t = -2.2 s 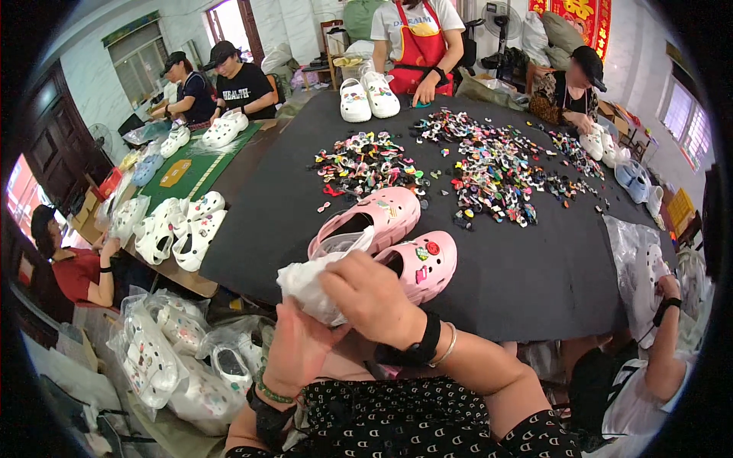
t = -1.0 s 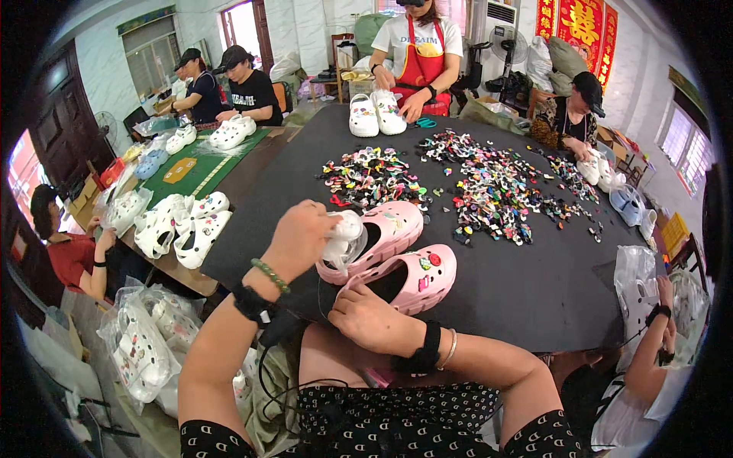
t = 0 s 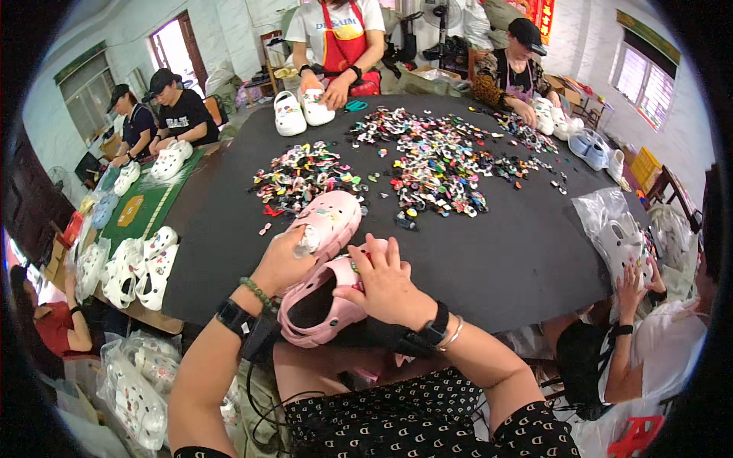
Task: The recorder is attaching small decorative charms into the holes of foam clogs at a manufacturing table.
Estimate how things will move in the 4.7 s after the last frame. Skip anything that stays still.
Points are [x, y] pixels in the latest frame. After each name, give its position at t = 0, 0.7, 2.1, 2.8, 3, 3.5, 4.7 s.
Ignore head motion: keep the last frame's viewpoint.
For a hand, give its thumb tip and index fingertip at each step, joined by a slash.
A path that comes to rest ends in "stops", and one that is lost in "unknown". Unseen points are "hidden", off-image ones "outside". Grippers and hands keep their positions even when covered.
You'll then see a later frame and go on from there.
pink clog with red round charm: [334, 295] [336, 298] [348, 290] [346, 287] [346, 287] [349, 287] [307, 306]
small teal charm: hidden hidden [402, 259] [368, 299] [368, 298] [373, 298] [319, 314]
left hand: [314, 251]/[316, 231] [309, 253]/[299, 234] [355, 281]/[359, 276] [356, 285]/[363, 279] [358, 287]/[364, 282] [365, 305]/[365, 293] [292, 237]/[286, 230]
right hand: [339, 293]/[356, 248] [337, 294]/[353, 252] [411, 260]/[409, 251] [378, 299]/[380, 293] [376, 302]/[381, 293] [384, 294]/[390, 241] [430, 204]/[429, 203]

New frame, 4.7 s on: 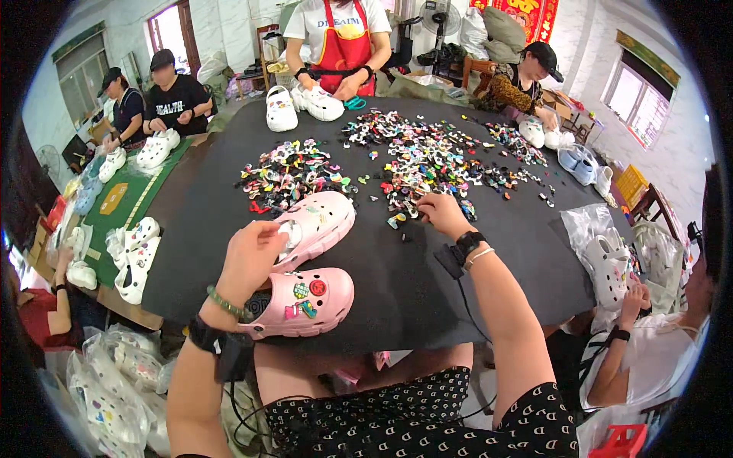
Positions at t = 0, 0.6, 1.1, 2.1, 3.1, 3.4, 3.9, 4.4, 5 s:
pink clog with red round charm: [298, 303] [298, 303] [298, 303] [298, 303] [298, 303] [298, 303] [288, 311] [203, 269] [110, 214]
pink clog with pale charms: [309, 229] [313, 227] [317, 232] [315, 231] [307, 254] [296, 255] [300, 251] [184, 228] [86, 223]
crumpled plastic wad: [289, 236] hidden hidden hidden hidden [273, 244] [276, 246] [165, 242] hidden
small teal charm: [308, 309] [308, 309] [308, 309] [308, 309] [308, 309] [308, 309] [317, 319] [220, 244] hidden
small grey charm: [417, 207] [379, 217] [353, 206] [345, 212] hidden hidden hidden hidden hidden
left hand: [282, 236]/[276, 228] [307, 215]/[289, 234] [328, 258]/[318, 260] [327, 259]/[318, 262] [291, 243]/[281, 244] [256, 272]/[251, 248] [256, 288]/[254, 273] [181, 274]/[174, 277] [104, 231]/[94, 234]
right hand: [422, 209]/[420, 208] [384, 222]/[382, 213] [360, 212]/[356, 202] [351, 219]/[346, 188] [375, 249]/[374, 226] [400, 298]/[401, 276] [405, 303]/[403, 287] [411, 304]/[407, 291] [413, 303]/[408, 290]

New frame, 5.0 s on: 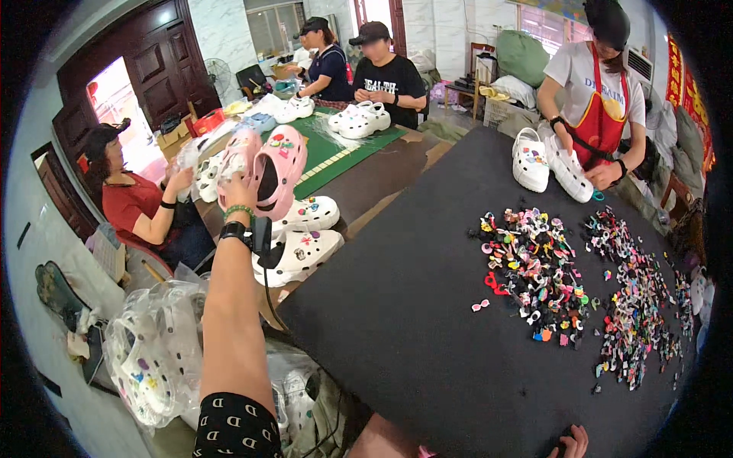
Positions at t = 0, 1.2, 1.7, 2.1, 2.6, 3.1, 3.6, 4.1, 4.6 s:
pink clog with red round charm: [278, 169] [324, 182] [324, 182] [324, 182] [324, 182] [324, 182] [324, 182] [324, 182] hidden
pink clog with pale charms: [239, 160] [261, 198] [261, 198] [261, 198] [261, 198] [261, 198] [261, 198] [261, 198] hidden
bagged white clogs with yellow and purple charms: [143, 366] [143, 366] [134, 368] [243, 428] [512, 429] [500, 410] [503, 409] [503, 408] [510, 421]
bagged pair of white clogs: hidden hidden [168, 364] [168, 364] [168, 364] [168, 364] [163, 362] [167, 407] outside
left hand: [260, 181]/[245, 176] [193, 290]/[164, 268] [138, 342]/[125, 325] unknown
right hand: [560, 449]/[567, 438] [562, 441]/[568, 431] [554, 443]/[567, 430] [543, 443]/[558, 430] outside outside/[534, 453] outside/[531, 454] outside outside

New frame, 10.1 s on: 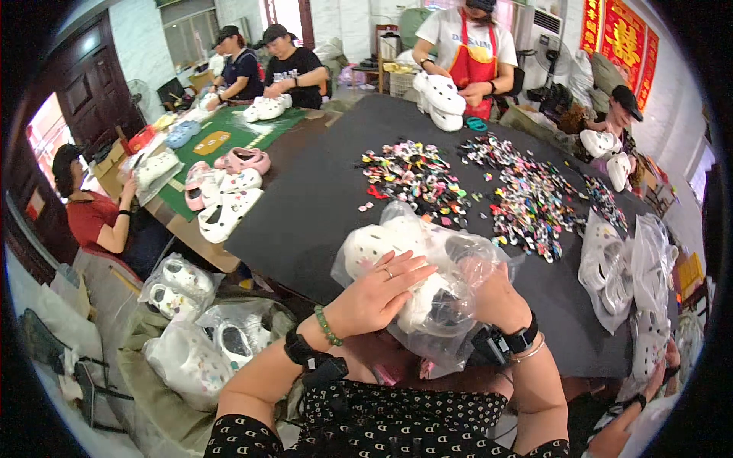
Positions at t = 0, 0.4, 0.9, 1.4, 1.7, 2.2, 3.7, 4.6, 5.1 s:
clear plastic bag: [421, 275] [424, 270] [438, 306] [304, 215] [314, 234] [313, 221] [381, 313] [418, 320] [411, 297]
white clog with pink and heart charms: [395, 281] [389, 278] [409, 333] [492, 263] [439, 283] [417, 257] [421, 246] [417, 243] [411, 248]
white clog with green and purple charms: [441, 243] [434, 239] [448, 269] [481, 267] [497, 267] [478, 262] [480, 270] stops
left hand: [405, 294]/[431, 268] [350, 231]/[345, 207] [379, 269]/[384, 268] [224, 233]/[220, 232] [265, 267]/[262, 260] [316, 262]/[304, 248] [377, 318]/[377, 284] [396, 311]/[394, 271] [400, 270]/[394, 243]
right hand: [450, 301]/[459, 266] [449, 285]/[449, 263] [489, 321]/[484, 303] [535, 295]/[538, 283] [483, 293]/[495, 296] [450, 277]/[460, 285] [397, 342]/[387, 324] [435, 327]/[430, 304] [433, 289]/[432, 277]

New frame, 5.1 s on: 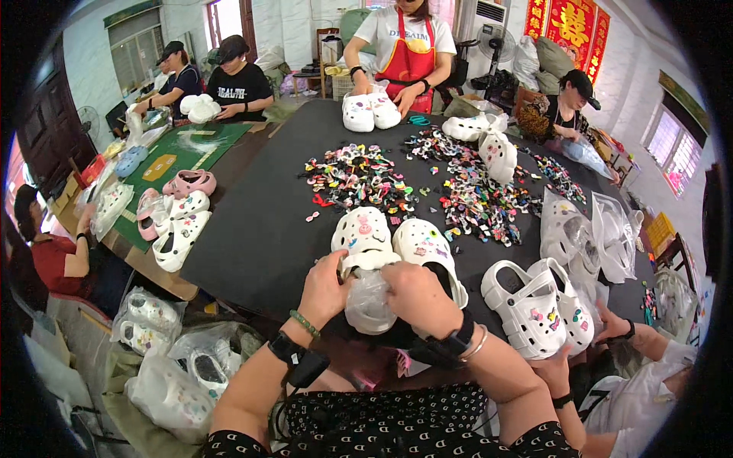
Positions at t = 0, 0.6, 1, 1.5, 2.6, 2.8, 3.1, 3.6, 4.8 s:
clear plastic bag: [370, 301] [367, 279] [357, 276] hidden [295, 250] stops
white clog with pink and heart charms: [364, 252] [362, 253] [362, 258] [324, 259] [315, 255] stops
white clog with green and purple charms: [428, 258] [428, 258] [428, 258] [428, 258] [395, 275] [395, 274] [374, 284] [373, 281] [372, 289]
small dark charm: hidden hidden hidden hidden hidden hidden hidden [450, 236] [413, 256]
left hand: [355, 276]/[345, 249] [348, 277]/[344, 252] [336, 273]/[340, 248] [286, 251]/[300, 232] [392, 250]/[404, 258] [391, 255]/[399, 263] [363, 268]/[368, 270] [362, 270]/[370, 266] [371, 286]/[379, 283]
right hand: [390, 291]/[387, 279] [380, 323]/[374, 300] [371, 313]/[364, 289] [467, 293]/[480, 273] [391, 345]/[389, 306] [441, 292]/[438, 290] [457, 270]/[463, 267] [454, 240]/[456, 231] [428, 255]/[424, 246]

